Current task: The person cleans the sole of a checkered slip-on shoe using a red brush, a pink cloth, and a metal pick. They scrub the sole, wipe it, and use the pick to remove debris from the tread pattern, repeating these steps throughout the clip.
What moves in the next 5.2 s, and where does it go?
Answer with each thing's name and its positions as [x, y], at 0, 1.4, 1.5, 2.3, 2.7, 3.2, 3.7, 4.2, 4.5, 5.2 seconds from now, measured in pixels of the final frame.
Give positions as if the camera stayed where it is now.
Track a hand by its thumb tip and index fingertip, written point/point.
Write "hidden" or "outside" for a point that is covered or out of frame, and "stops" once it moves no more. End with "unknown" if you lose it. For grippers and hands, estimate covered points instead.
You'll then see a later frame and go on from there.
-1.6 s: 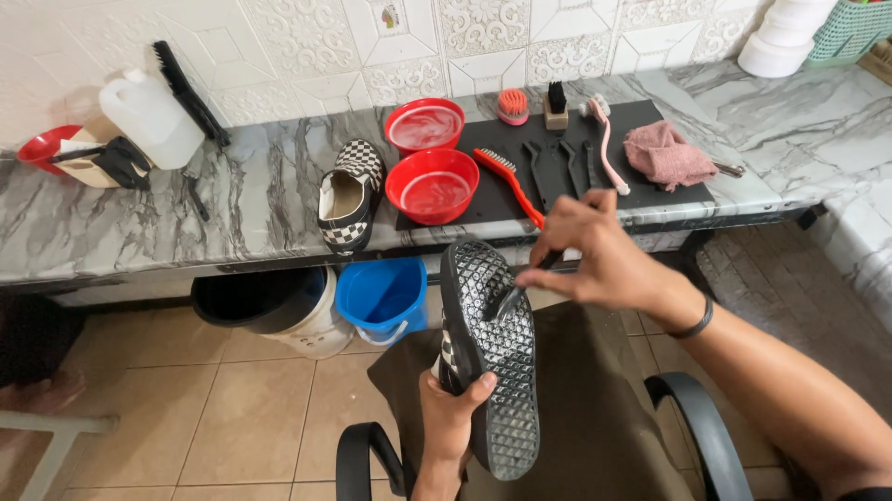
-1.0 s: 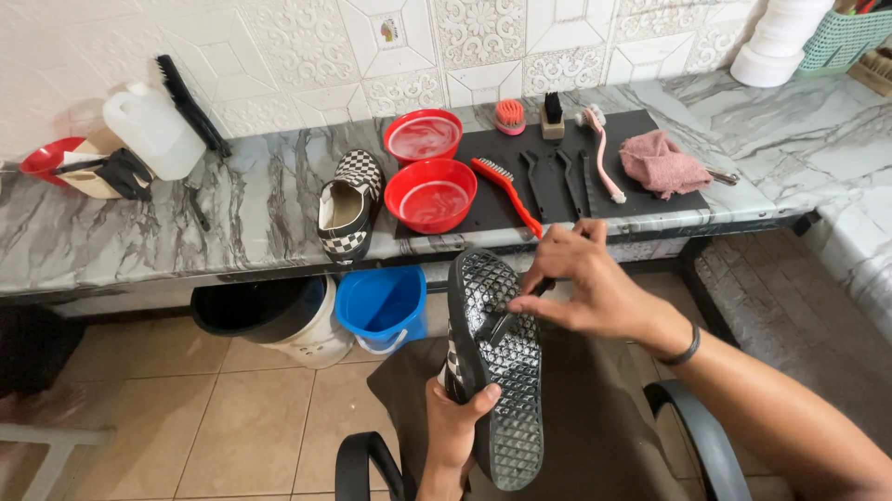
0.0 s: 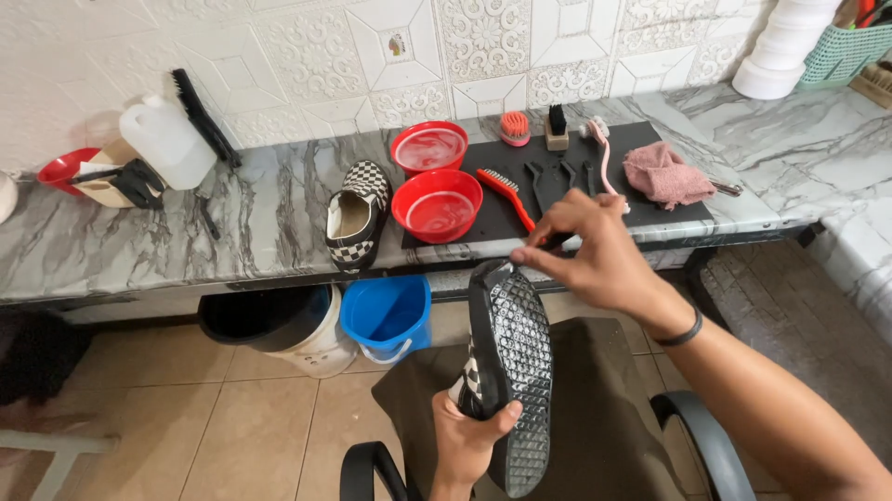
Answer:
checkered slip-on shoe: [509, 373] [508, 374] [510, 378] [502, 375] [500, 382] [496, 375] [483, 361] [473, 353] [460, 360] [482, 368]
small black brush: [531, 252] [557, 230] [550, 239] [539, 257] [533, 261] [564, 234] [496, 173] [460, 152] [446, 181] [572, 317]
left hand: [519, 401]/[505, 407] [518, 408]/[508, 407] [519, 407]/[507, 412] [504, 401]/[480, 416] [499, 400]/[484, 409] [496, 401]/[494, 384] [498, 384]/[483, 388] [472, 381]/[452, 406] [450, 368]/[432, 402] [461, 368]/[457, 390]
right hand: [515, 255]/[537, 251] [545, 232]/[561, 234] [538, 240]/[553, 240] [531, 257]/[548, 256] [527, 262]/[543, 257] [545, 241]/[562, 242] [503, 164]/[513, 177] [484, 154]/[464, 144] [483, 179]/[450, 166] [602, 327]/[583, 321]

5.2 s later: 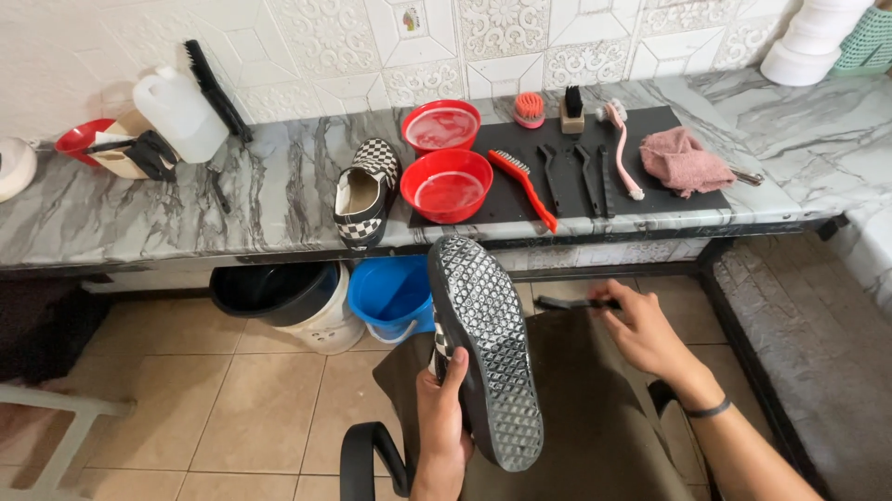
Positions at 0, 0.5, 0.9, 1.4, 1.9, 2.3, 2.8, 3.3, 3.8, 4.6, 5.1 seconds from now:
checkered slip-on shoe: [485, 349] [499, 356] [496, 362] [482, 347] [471, 346] [473, 350] [465, 341] [459, 345] [464, 347] [457, 354] [449, 337]
small black brush: [578, 303] [576, 313] [540, 319] [532, 340] [543, 305] [517, 348] [534, 314] [510, 363] [524, 341] [591, 161] [591, 161]
pink cloth: [684, 161] [684, 161] [684, 161] [684, 161] [684, 161] [684, 161] [684, 161] [684, 161] [684, 161] [704, 176] [767, 171]
left hand: [464, 349]/[460, 370] [485, 357]/[484, 377] [477, 352]/[478, 374] [466, 353]/[455, 391] [458, 353]/[455, 386] [461, 353]/[466, 375] [450, 352]/[451, 373] [440, 353]/[453, 357] [442, 351]/[452, 358] [442, 357]/[430, 393] [428, 348]/[442, 353]
right hand: [608, 314]/[590, 307] [572, 318]/[580, 319] [528, 321]/[537, 321] [531, 341]/[538, 342] [531, 323]/[540, 321] [520, 341]/[526, 340] [531, 328]/[538, 328] [514, 363]/[521, 362] [523, 351]/[529, 346] [637, 165]/[648, 135] [822, 165]/[800, 163]

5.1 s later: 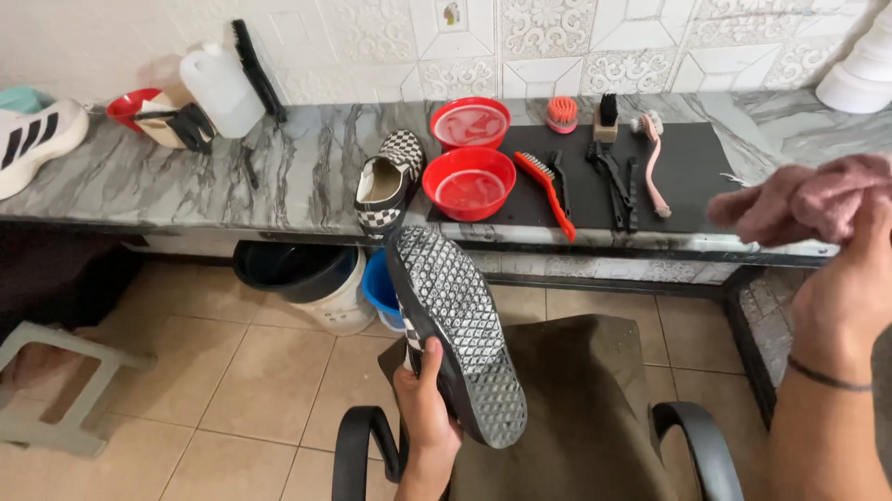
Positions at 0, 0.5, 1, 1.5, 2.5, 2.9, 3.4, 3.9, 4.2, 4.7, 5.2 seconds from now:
checkered slip-on shoe: [454, 333] [436, 312] [524, 366] [544, 370] [542, 385] [489, 350] [472, 337] [484, 366] [492, 346] [493, 366] [507, 364]
pink cloth: [806, 199] [476, 324] [619, 293] [590, 263] [632, 273] [560, 328] [513, 349] [516, 333] [553, 421] [540, 360] [559, 380]
left hand: [432, 341]/[446, 348] [459, 353]/[458, 380] [506, 367]/[470, 406] [520, 395]/[472, 409] [534, 395]/[484, 419] [498, 362]/[473, 405] [472, 352]/[473, 380] [465, 351]/[448, 390] [475, 352]/[457, 393] [486, 357]/[456, 395] [496, 358]/[467, 397]
right hand: [868, 198]/[843, 194] [490, 379]/[471, 343] [621, 309]/[619, 282] [600, 270]/[575, 256] [629, 279]/[599, 240] [550, 361]/[542, 363] [527, 392]/[512, 398] [512, 362]/[496, 327] [543, 390]/[528, 362] [532, 381]/[528, 346] [564, 394]/[560, 369]

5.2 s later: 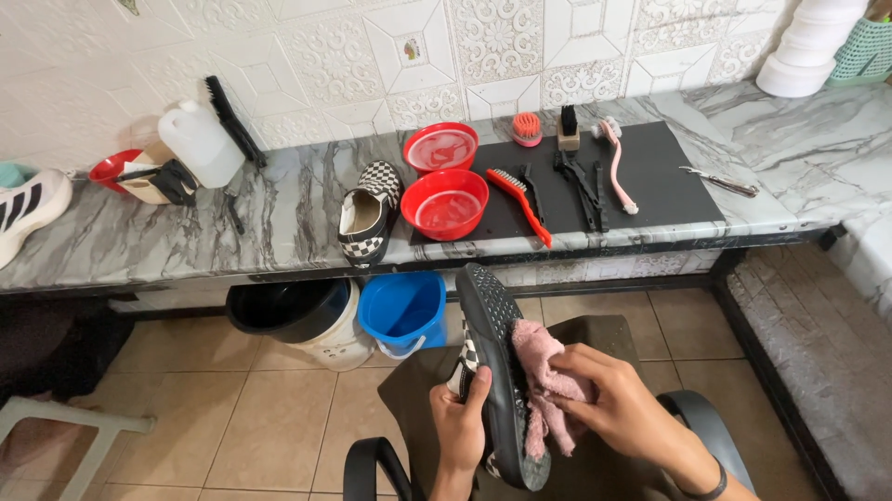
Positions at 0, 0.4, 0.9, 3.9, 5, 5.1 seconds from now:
checkered slip-on shoe: [499, 373] [504, 371] [508, 372] [436, 358] [460, 369] [462, 372]
small black brush: [581, 178] [581, 178] [581, 178] [456, 142] [569, 322] [570, 317]
pink cloth: [546, 381] [561, 357] [574, 343] [653, 177] stops
left hand: [488, 368]/[464, 410] [488, 369]/[462, 410] [493, 369]/[467, 412] [468, 400]/[415, 371] [467, 400]/[448, 404] [472, 404]/[461, 388]
right hand: [556, 395]/[549, 372] [571, 371]/[567, 344] [578, 353]/[574, 327] [483, 146]/[468, 135] [570, 323]/[587, 330] [565, 323]/[586, 323]

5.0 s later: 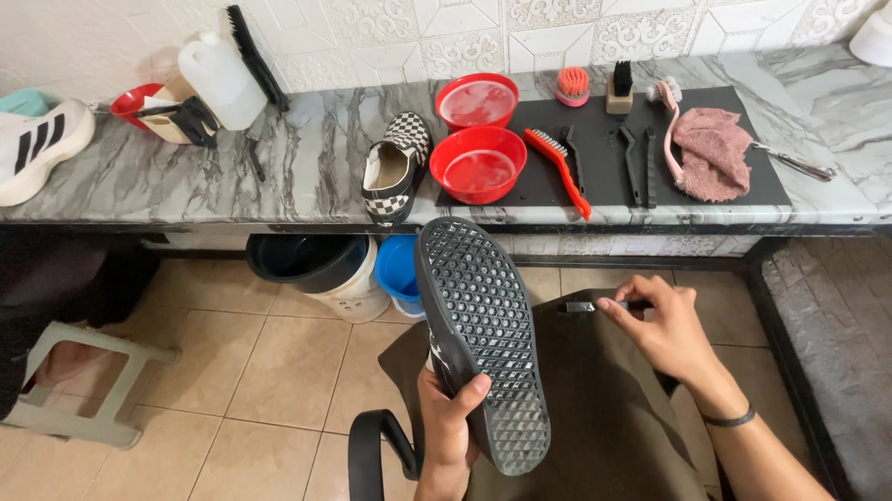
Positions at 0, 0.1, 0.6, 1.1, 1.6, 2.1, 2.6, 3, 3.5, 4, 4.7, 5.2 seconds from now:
checkered slip-on shoe: [482, 342] [484, 346] [499, 346] [510, 353] [507, 348] [507, 345] [506, 348] [511, 352] [508, 349] [515, 350] [533, 358] [530, 358]
small black brush: [605, 305] [609, 302] [583, 307] [594, 322] [593, 321] [595, 320] [583, 324] [583, 327] [601, 284] [587, 324] [604, 302] [584, 314]
left hand: [487, 374]/[467, 376] [493, 380]/[481, 361] [522, 389]/[507, 370] [527, 387]/[514, 366] [529, 386]/[517, 371] [522, 384]/[508, 376] [525, 385]/[513, 362] [524, 384]/[511, 375] [519, 379]/[509, 369] [530, 382]/[517, 370] [541, 383]/[529, 379] [537, 377]/[527, 372]
right hand: [602, 304]/[619, 313] [599, 305]/[622, 307] [571, 310]/[604, 308] [580, 328]/[612, 326] [583, 321]/[614, 323] [580, 327]/[606, 323] [571, 332]/[596, 323] [567, 328]/[597, 322] [581, 289]/[618, 288] [572, 334]/[598, 328] [586, 310]/[617, 300] [566, 318]/[596, 314]

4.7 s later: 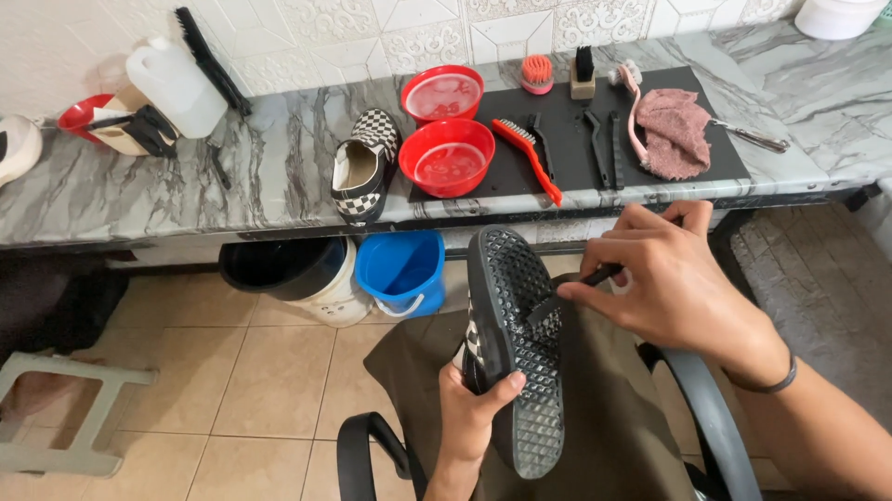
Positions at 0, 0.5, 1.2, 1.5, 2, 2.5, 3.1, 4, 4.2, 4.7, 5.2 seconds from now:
checkered slip-on shoe: [514, 348] [512, 349] [500, 344] [497, 339] [500, 337] [495, 341] [491, 343] [472, 333] [464, 336] [471, 332] [447, 307]
small black brush: [580, 287] [560, 301] [576, 290] [566, 290] [569, 299] [572, 305] [584, 274] [574, 125] [584, 135] stops
pink cloth: [672, 132] [672, 132] [672, 132] [672, 132] [672, 132] [672, 132] [672, 132] [672, 132] [667, 106] [775, 97] [462, 377]
left hand: [524, 372]/[512, 369] [520, 366]/[511, 363] [515, 368]/[504, 359] [509, 363]/[495, 361] [507, 362]/[497, 358] [497, 364]/[484, 369] [490, 369]/[475, 377] [488, 358]/[471, 350] [466, 362]/[454, 351] [452, 352]/[453, 342] [456, 354]/[462, 339]
right hand: [561, 296]/[591, 284] [542, 306]/[571, 299] [562, 296]/[583, 297] [551, 298]/[573, 295] [555, 305]/[574, 301] [557, 315]/[571, 306] [573, 283]/[594, 276] [592, 133]/[593, 108] [664, 130]/[694, 103] [819, 73]/[823, 74] [476, 364]/[461, 297]

